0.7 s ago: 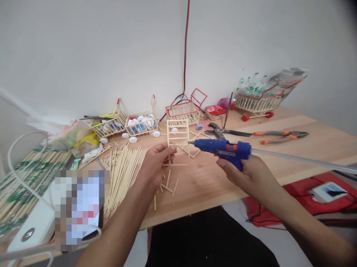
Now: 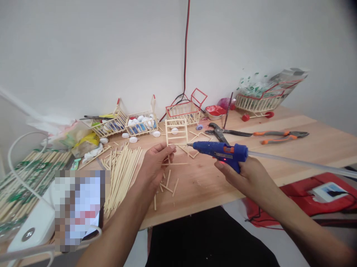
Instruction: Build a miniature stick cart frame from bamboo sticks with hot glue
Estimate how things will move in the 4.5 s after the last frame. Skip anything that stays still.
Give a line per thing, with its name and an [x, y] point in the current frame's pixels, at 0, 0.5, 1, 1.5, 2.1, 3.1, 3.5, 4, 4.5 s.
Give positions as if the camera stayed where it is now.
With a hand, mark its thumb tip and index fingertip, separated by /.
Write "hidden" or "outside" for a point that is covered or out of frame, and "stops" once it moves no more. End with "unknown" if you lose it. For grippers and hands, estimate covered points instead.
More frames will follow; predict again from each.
blue hot glue gun: [225, 152] [224, 150] [233, 145] [222, 152] [218, 153] [220, 148] [222, 151] [224, 145] [250, 132]
right hand: [214, 161]/[217, 170] [213, 160]/[219, 169] [219, 157]/[224, 166] [215, 161]/[222, 174] [211, 162]/[217, 173] [211, 157]/[215, 166] [212, 161]/[220, 171] [214, 156]/[219, 166] [231, 141]/[233, 143]

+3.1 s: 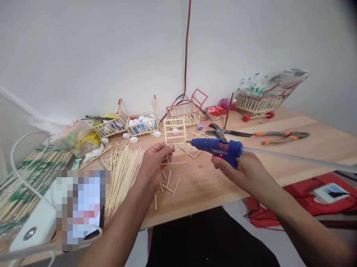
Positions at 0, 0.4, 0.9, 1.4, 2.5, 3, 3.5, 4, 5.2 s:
blue hot glue gun: [221, 148] [222, 151] [225, 145] [251, 133] [283, 133] stops
ladder-shaped bamboo stick frame: [175, 141] [174, 141] [177, 142] [178, 143] [178, 143] [176, 141] [174, 141] [175, 141] [182, 137]
left hand: [176, 147]/[173, 149] [176, 146]/[172, 149] [178, 147]/[175, 151] [178, 148]/[175, 152] [179, 147]/[175, 151] [177, 146]/[174, 149] [176, 145]/[172, 149] [175, 145]/[173, 149] [171, 142]/[168, 133]
right hand: [212, 157]/[215, 166] [213, 161]/[220, 171] [214, 156]/[220, 166] [232, 142]/[234, 143] unknown

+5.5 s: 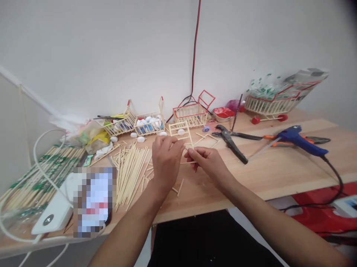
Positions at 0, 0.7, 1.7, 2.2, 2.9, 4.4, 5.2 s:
ladder-shaped bamboo stick frame: [182, 143] [180, 144] [191, 132] [194, 131] [194, 131] [193, 131] [189, 134]
left hand: [183, 146]/[187, 143] [184, 145]/[185, 148] [160, 134]/[162, 148] [148, 130]/[147, 143] [167, 137]/[163, 141] [170, 141]/[168, 148] [183, 146]/[184, 147]
right hand: [188, 149]/[186, 158] [186, 151]/[185, 160] [197, 144]/[191, 148] [199, 142]/[193, 146] [199, 142]/[193, 146] [198, 143]/[193, 147] [194, 145]/[192, 150]

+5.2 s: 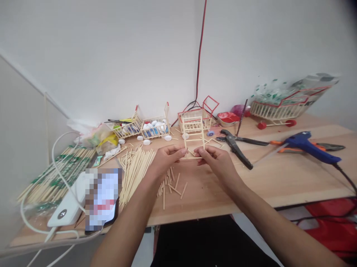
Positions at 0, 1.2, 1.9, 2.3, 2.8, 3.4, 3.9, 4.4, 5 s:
ladder-shaped bamboo stick frame: [194, 138] [183, 136] [170, 130] [178, 132] [178, 132] [171, 130] [171, 130] [171, 129] [173, 132]
short bamboo stick: [184, 191] [184, 191] [184, 191] [184, 191] [184, 191] [184, 191] [184, 191] [182, 195] [193, 195]
left hand: [187, 150]/[188, 151] [182, 147]/[182, 149] [172, 141]/[172, 141] [177, 143]/[177, 144] [176, 143]/[177, 144] [172, 140]/[172, 141] [172, 140]/[172, 141] [171, 140]/[171, 140] [173, 141]/[173, 142]
right hand: [198, 149]/[196, 153] [216, 138]/[210, 140] [201, 149]/[199, 154] [204, 146]/[200, 156] [200, 148]/[203, 159] [199, 151]/[200, 158] [195, 155]/[196, 160] [179, 190]/[179, 187] [193, 194]/[194, 194]

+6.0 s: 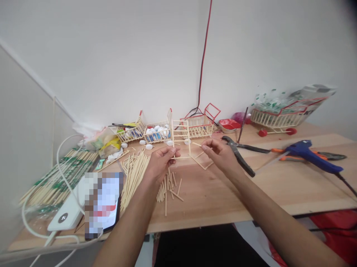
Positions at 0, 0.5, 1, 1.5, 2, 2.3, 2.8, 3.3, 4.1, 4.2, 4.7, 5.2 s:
ladder-shaped bamboo stick frame: [181, 139] [188, 145] [189, 145] [187, 146] [189, 146] [189, 147] [185, 144] [186, 145] [187, 145] [187, 145] [187, 145] [180, 141]
short bamboo stick: [200, 146] [190, 150] [190, 151] [189, 152] [189, 154] [189, 154] [186, 150] [187, 151] [187, 151] [186, 151] [187, 151] [189, 149]
left hand: [179, 149]/[179, 151] [185, 152]/[185, 154] [186, 152]/[185, 157] [184, 151]/[183, 157] [185, 152]/[185, 158] [186, 152]/[185, 157] [183, 150]/[182, 155] [182, 150]/[182, 155] [183, 151]/[182, 154] [183, 150]/[182, 154] [184, 150]/[183, 154] [179, 147]/[178, 147]
right hand: [202, 146]/[202, 148] [198, 150]/[196, 152] [196, 152]/[194, 153] [193, 154]/[195, 153] [209, 143]/[201, 135] [208, 144]/[200, 137] [200, 143]/[194, 151] [195, 149]/[194, 157] [197, 148]/[198, 151] [199, 147]/[200, 149] [196, 152]/[196, 153] [197, 151]/[197, 154]

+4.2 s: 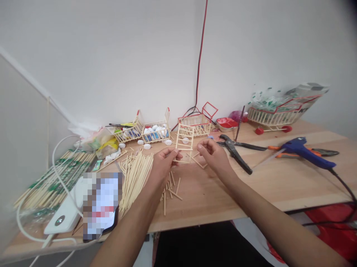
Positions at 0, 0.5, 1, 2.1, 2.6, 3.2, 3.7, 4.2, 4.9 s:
ladder-shaped bamboo stick frame: [185, 144] [185, 144] [178, 141] [186, 150] [191, 154] [191, 154] [191, 156] stops
short bamboo stick: [184, 150] [185, 150] [187, 148] [200, 140] stops
left hand: [181, 150]/[181, 153] [182, 149]/[181, 153] [177, 146]/[176, 147] [184, 155]/[184, 154] [187, 162]/[187, 159] [188, 161]/[187, 158] [188, 162]/[186, 157] [186, 161]/[186, 157] [182, 163]/[185, 159]
right hand: [197, 146]/[198, 148] [194, 151]/[194, 152] [195, 150]/[195, 153] [204, 143]/[204, 144] stops

